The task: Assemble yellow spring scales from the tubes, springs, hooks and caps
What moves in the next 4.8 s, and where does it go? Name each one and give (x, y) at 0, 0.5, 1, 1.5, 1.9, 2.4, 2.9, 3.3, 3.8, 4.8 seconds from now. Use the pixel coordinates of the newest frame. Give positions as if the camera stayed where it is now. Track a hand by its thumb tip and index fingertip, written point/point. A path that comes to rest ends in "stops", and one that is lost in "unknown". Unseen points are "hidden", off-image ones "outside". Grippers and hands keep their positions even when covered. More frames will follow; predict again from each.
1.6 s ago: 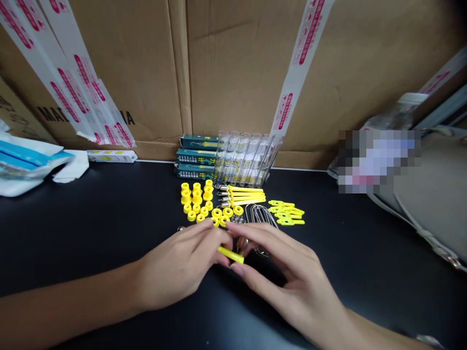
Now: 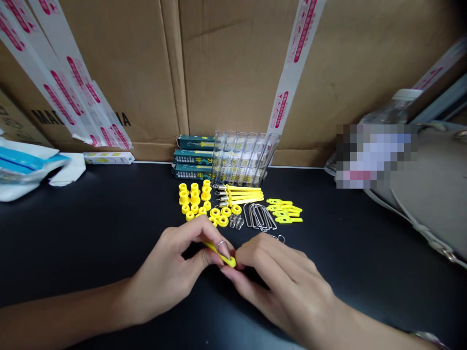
yellow scale rod with cap and metal spring end: (216, 251) (211, 245) (212, 249) (215, 250) (223, 251) (224, 258) (214, 252) (213, 252) (206, 258) (204, 245)
metal wire hook: (225, 252) (231, 250) (223, 258) (225, 259) (231, 261) (233, 276) (239, 241) (240, 244) (234, 251) (227, 259)
left hand: (220, 246)/(222, 257) (221, 248)/(230, 255) (214, 244)/(219, 267) (218, 248)/(208, 262) (227, 253)/(227, 269) (233, 276)/(228, 276) (222, 255)/(232, 237) (222, 248)/(232, 234) (229, 258)/(237, 238) (225, 245)/(237, 241)
right hand: (231, 269)/(235, 275) (235, 268)/(233, 267) (232, 267)/(231, 266) (236, 265)/(234, 275) (260, 268)/(240, 261) (255, 271)/(241, 260) (242, 267)/(246, 271) (234, 268)/(247, 263) (239, 266)/(236, 255) (232, 270)/(234, 259)

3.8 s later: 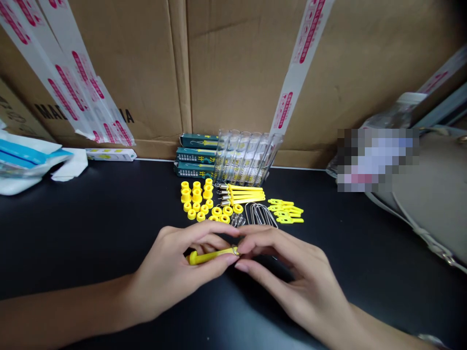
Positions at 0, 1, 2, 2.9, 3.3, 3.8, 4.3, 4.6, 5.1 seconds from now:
yellow scale rod with cap and metal spring end: (209, 256) (207, 243) (218, 275) (220, 291) (223, 293) (221, 282) (225, 289) stops
metal wire hook: (237, 249) (231, 257) (227, 275) (226, 300) (231, 298) (226, 282) (233, 284) (234, 286) (223, 292)
left hand: (232, 256)/(240, 236) (229, 243)/(241, 240) (224, 250)/(205, 280) (230, 268)/(210, 295) (235, 278)/(217, 310) (229, 255)/(208, 287) (231, 274)/(209, 297) (232, 275)/(210, 297) (249, 300)/(214, 306)
right hand: (241, 265)/(240, 253) (236, 268)/(237, 256) (241, 279)/(232, 280) (227, 308)/(236, 320) (232, 299)/(240, 314) (242, 295)/(227, 286) (248, 289)/(241, 286) (249, 293)/(239, 287) (243, 301)/(237, 298)

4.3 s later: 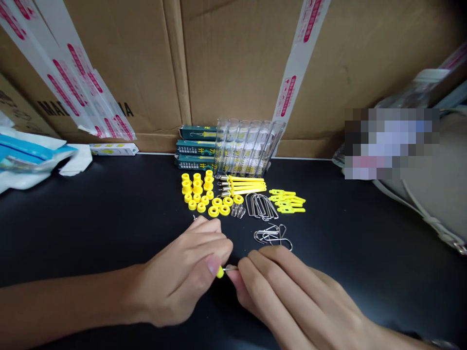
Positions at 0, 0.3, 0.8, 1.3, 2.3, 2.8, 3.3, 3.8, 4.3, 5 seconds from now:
yellow scale rod with cap and metal spring end: (220, 271) (219, 272) (221, 274) (224, 280) (230, 243) (228, 243) (228, 242) (228, 239) (213, 252) (204, 214)
metal wire hook: (229, 268) (230, 269) (220, 275) (222, 270) (225, 262) (228, 261) (236, 255) (248, 238) (254, 245) (237, 242)
left hand: (224, 258)/(206, 280) (226, 258)/(207, 280) (242, 281)/(209, 287) (233, 288)/(214, 291) (210, 242)/(229, 212) (215, 240)/(228, 212) (220, 242)/(227, 226) (217, 240)/(222, 237) (223, 251)/(232, 242) (207, 228)/(219, 224)
right hand: (243, 273)/(238, 270) (243, 276)/(236, 271) (237, 283)/(233, 281) unknown

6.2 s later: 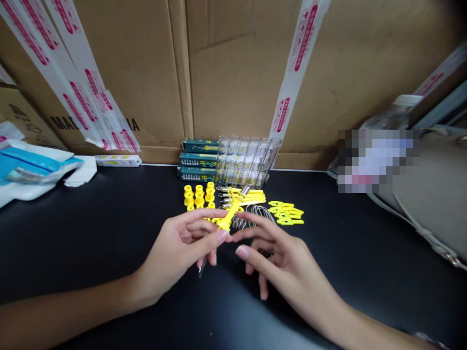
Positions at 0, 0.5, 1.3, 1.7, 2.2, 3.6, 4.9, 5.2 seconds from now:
yellow scale rod with cap and metal spring end: (231, 212) (246, 231) (240, 245) (239, 234) (226, 252) (207, 239) (214, 249) (213, 247)
metal wire hook: (203, 264) (219, 273) (213, 292) (208, 285) hidden hidden hidden hidden
flat yellow plastic tab with holes: hidden hidden hidden hidden hidden (276, 214) (244, 244) (246, 243)
left hand: (231, 233)/(228, 217) (234, 230)/(235, 243) (243, 266)/(226, 274) (231, 247)/(239, 236) (237, 258)/(240, 240) (224, 239)/(224, 237) (225, 246)/(231, 246) (223, 244)/(230, 249)
right hand: (239, 248)/(235, 216) (260, 217)/(258, 223) (254, 230)/(247, 227) (256, 230)/(254, 216) (243, 257)/(240, 235) (273, 209)/(272, 210) (248, 249)/(235, 235) (248, 250)/(237, 237)

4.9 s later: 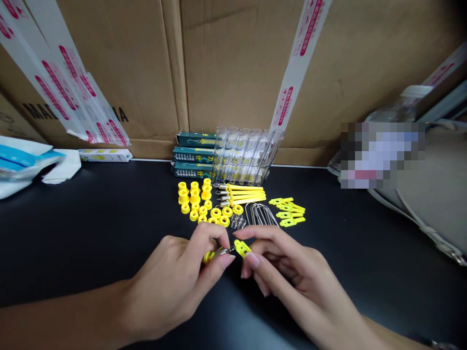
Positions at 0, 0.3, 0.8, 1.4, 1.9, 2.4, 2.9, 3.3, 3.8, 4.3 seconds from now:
flat yellow plastic tab with holes: (244, 250) (246, 248) (240, 252) (260, 247) (267, 258) (268, 251) (267, 251) (267, 252) (270, 250) (277, 246)
left hand: (223, 251)/(229, 252) (220, 249)/(228, 254) (218, 247)/(225, 251) (227, 252)/(230, 246) (225, 258)/(230, 261) (227, 248)/(224, 266) (226, 252)/(223, 271) (226, 254)/(226, 266) (230, 242)/(223, 257) (239, 252)/(236, 246)
right hand: (249, 256)/(234, 239) (249, 256)/(236, 241) (243, 259)/(232, 251) (257, 252)/(242, 241) (246, 258)/(236, 258) (234, 257)/(226, 260) (232, 262)/(226, 264) (233, 263)/(229, 270) (235, 258)/(229, 258) (241, 244)/(238, 255)

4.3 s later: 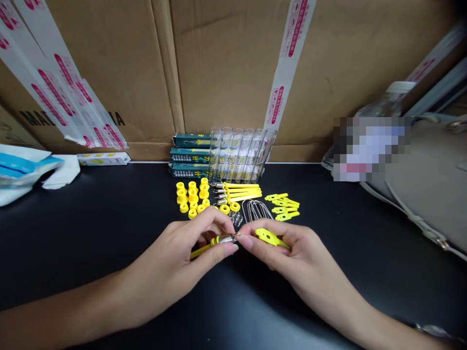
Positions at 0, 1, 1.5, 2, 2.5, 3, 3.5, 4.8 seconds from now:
yellow scale rod with cap and metal spring end: (203, 249) (204, 248) (203, 247) (201, 253) (204, 255) (216, 253) (219, 258) (195, 249)
metal wire hook: hidden hidden hidden hidden hidden (150, 271) (144, 278) (155, 258)
flat yellow plastic tab with holes: (271, 238) (270, 242) (273, 243) (270, 247) (269, 244) (266, 247) (262, 246) (260, 251)
left hand: (235, 245)/(233, 241) (238, 241)/(232, 250) (242, 244)/(236, 251) (239, 243)/(234, 248) (238, 247)/(239, 241) (225, 254)/(227, 269) (223, 260)/(225, 276) (220, 275)/(236, 276)
right hand: (237, 238)/(235, 248) (237, 244)/(238, 257) (239, 243)/(236, 252) (236, 252)/(233, 257) (238, 246)/(236, 258) (233, 253)/(230, 256) (233, 252)/(235, 263) (236, 250)/(243, 274)

